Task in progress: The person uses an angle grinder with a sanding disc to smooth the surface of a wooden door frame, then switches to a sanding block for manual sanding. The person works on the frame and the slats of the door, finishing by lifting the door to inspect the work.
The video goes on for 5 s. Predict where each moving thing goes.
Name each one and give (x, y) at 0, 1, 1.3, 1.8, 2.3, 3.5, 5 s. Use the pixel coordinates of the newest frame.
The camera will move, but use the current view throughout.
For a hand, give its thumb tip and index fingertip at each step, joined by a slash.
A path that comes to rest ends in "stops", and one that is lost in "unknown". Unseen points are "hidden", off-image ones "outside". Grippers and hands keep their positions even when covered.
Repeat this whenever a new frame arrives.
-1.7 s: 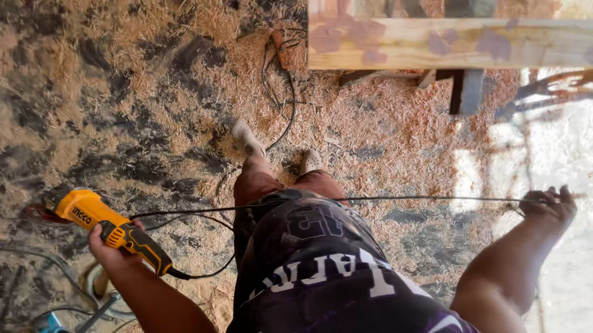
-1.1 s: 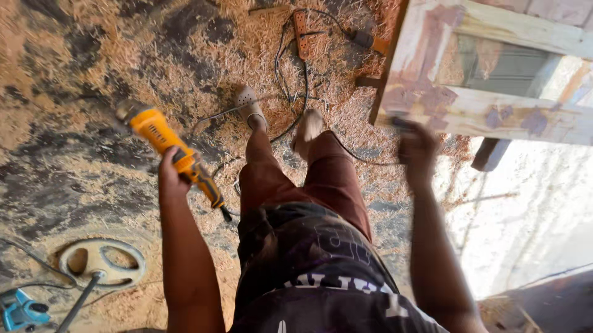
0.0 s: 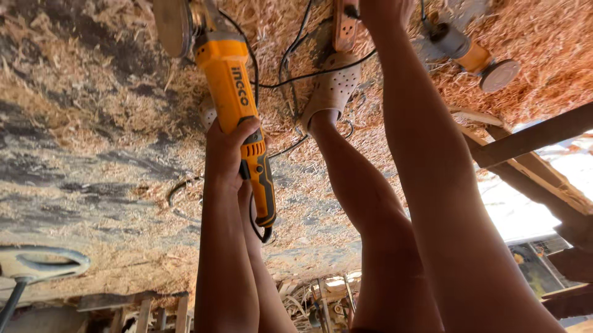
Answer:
yellow angle grinder with sanding disc: (232, 97) (191, 86) (186, 81) (189, 84) (185, 81) (200, 85) (218, 161)
black power cord with plug: (310, 75) (288, 87) (286, 88) (296, 96) (284, 78) (224, 17) (224, 17)
left hand: (256, 123)/(252, 118) (213, 112)/(218, 96) (211, 108)/(220, 97) (210, 107)/(214, 102) (205, 103)/(210, 98) (219, 105)/(222, 97) (236, 183)/(233, 165)
right hand: outside/(370, 1) outside outside outside outside (372, 31)/(372, 40) (286, 162)/(291, 147)

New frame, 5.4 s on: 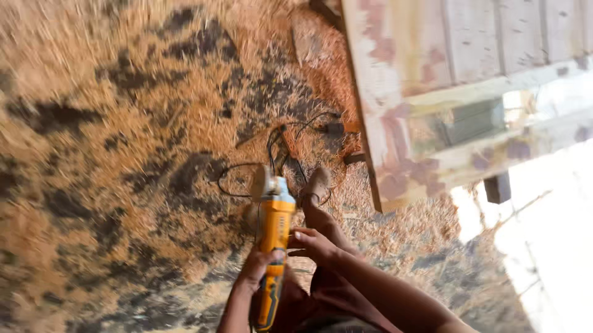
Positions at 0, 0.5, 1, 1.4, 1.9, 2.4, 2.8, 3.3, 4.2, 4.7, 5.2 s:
yellow angle grinder with sanding disc: (276, 229) (391, 254) (487, 278) (511, 297) (530, 233) (510, 212) (489, 209) (476, 213) (459, 219) (459, 218) (451, 213)
left hand: (282, 249)/(284, 235) (382, 281)/(372, 258) (417, 308)/(409, 280) (436, 310)/(441, 276) (484, 270)/(465, 241) (502, 261)/(487, 249) (483, 261)/(468, 247) (474, 265)/(461, 257) (448, 258)/(453, 261) (446, 260)/(449, 256) (441, 256)/(448, 257)
right hand: (297, 231)/(285, 231) (428, 250)/(401, 227) (541, 302)/(520, 270) (548, 310)/(535, 279) (554, 229)/(539, 218) (518, 199)/(502, 196) (502, 197)/(486, 195) (487, 204)/(476, 199) (465, 208)/(454, 201) (467, 209)/(456, 202) (457, 207)/(447, 199)

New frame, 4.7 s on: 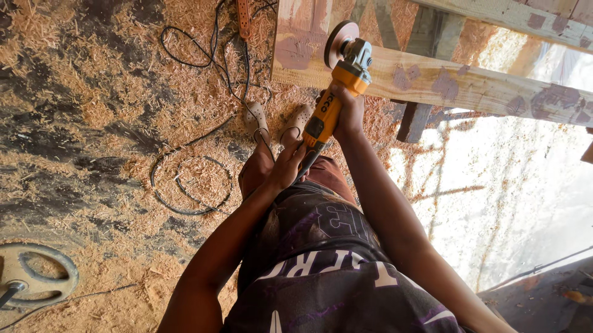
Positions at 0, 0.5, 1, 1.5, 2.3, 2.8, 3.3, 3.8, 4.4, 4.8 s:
yellow angle grinder with sanding disc: (331, 104) (326, 97) (302, 99) (314, 100) (361, 92) (331, 86) (296, 86) (347, 98) (297, 79) (338, 95)
left hand: (302, 145)/(311, 148) (302, 142)/(312, 151) (288, 113)/(301, 117) (300, 114)/(317, 119) (347, 99)/(354, 119) (316, 93)/(331, 107) (287, 98)/(303, 105) (334, 112)/(342, 120) (299, 97)/(308, 103) (325, 112)/(329, 117)
right hand: (335, 87)/(333, 83) (328, 84)/(327, 79) (285, 97)/(292, 97) (298, 99)/(307, 102) (350, 82)/(354, 87) (317, 76)/(325, 81) (281, 81)/(299, 81) (332, 88)/(339, 92) (288, 78)/(309, 72) (325, 86)/(332, 93)

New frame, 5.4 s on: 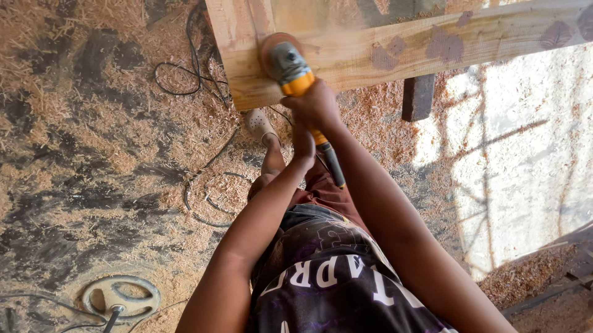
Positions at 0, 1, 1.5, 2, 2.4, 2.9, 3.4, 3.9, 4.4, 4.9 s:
yellow angle grinder with sanding disc: (302, 94) (328, 88) (421, 85) (344, 105) (307, 118) (266, 129) (335, 124) (273, 134) (318, 122) (329, 106)
left hand: (308, 116)/(313, 115) (335, 109)/(337, 110) (410, 99)/(411, 114) (338, 122)/(348, 128) (304, 134)/(313, 134) (273, 146)/(284, 142) (339, 144)/(338, 143) (275, 148)/(287, 148) (322, 137)/(327, 142) (322, 122)/(336, 137)
right hand: (285, 103)/(305, 96) (316, 93)/(330, 90) (411, 79)/(415, 78) (326, 109)/(335, 110) (285, 126)/(297, 122) (248, 141)/(265, 129) (312, 128)/(318, 128) (252, 143)/(274, 134) (298, 129)/(307, 126) (309, 110)/(318, 109)

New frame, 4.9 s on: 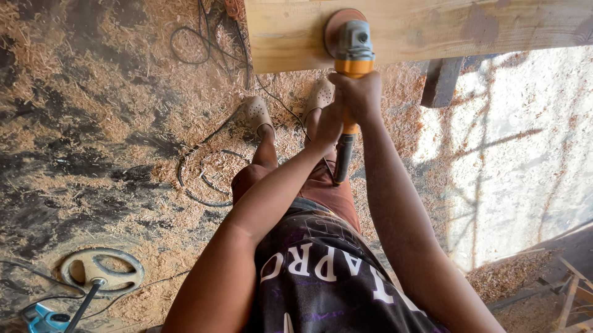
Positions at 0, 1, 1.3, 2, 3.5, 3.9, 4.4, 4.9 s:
yellow angle grinder with sanding disc: (352, 79) (316, 69) (361, 62) (422, 61) (421, 43) (365, 48) (380, 53) (425, 55)
left hand: (342, 96)/(353, 115) (315, 95)/(325, 97) (345, 93)/(347, 94) (411, 88)/(412, 92) (404, 64)/(416, 77) (358, 71)/(372, 80) (368, 74)/(380, 84) (402, 72)/(410, 87)
right hand: (333, 79)/(341, 80) (299, 74)/(314, 69) (344, 56)/(352, 60) (422, 64)/(431, 61) (410, 46)/(417, 47) (353, 57)/(366, 50) (374, 57)/(384, 54) (416, 52)/(421, 55)

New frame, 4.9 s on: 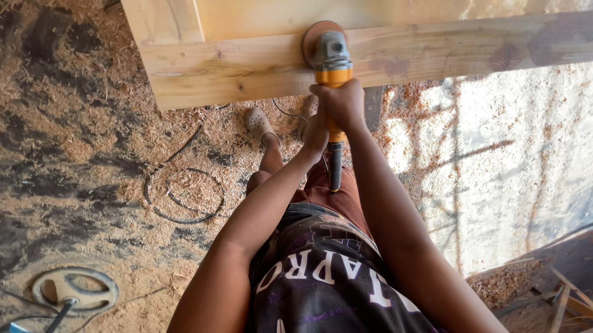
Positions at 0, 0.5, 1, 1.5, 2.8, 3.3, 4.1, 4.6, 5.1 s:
yellow angle grinder with sanding disc: (334, 88) (353, 81) (454, 77) (412, 87) (299, 112) (330, 103) (251, 203) (218, 192) (209, 208)
left hand: (318, 103)/(333, 115) (342, 99)/(356, 110) (437, 92)/(442, 113) (398, 106)/(407, 115) (317, 132)/(323, 135) (355, 151)/(346, 144) (316, 233)/(318, 224) (273, 202)/(273, 205) (243, 207)/(248, 206)
right hand: (313, 89)/(323, 90) (341, 86)/(350, 85) (445, 73)/(449, 76) (401, 87)/(408, 89) (285, 124)/(299, 115) (311, 99)/(313, 90) (240, 198)/(221, 194) (228, 191)/(235, 186) (262, 189)/(269, 182)

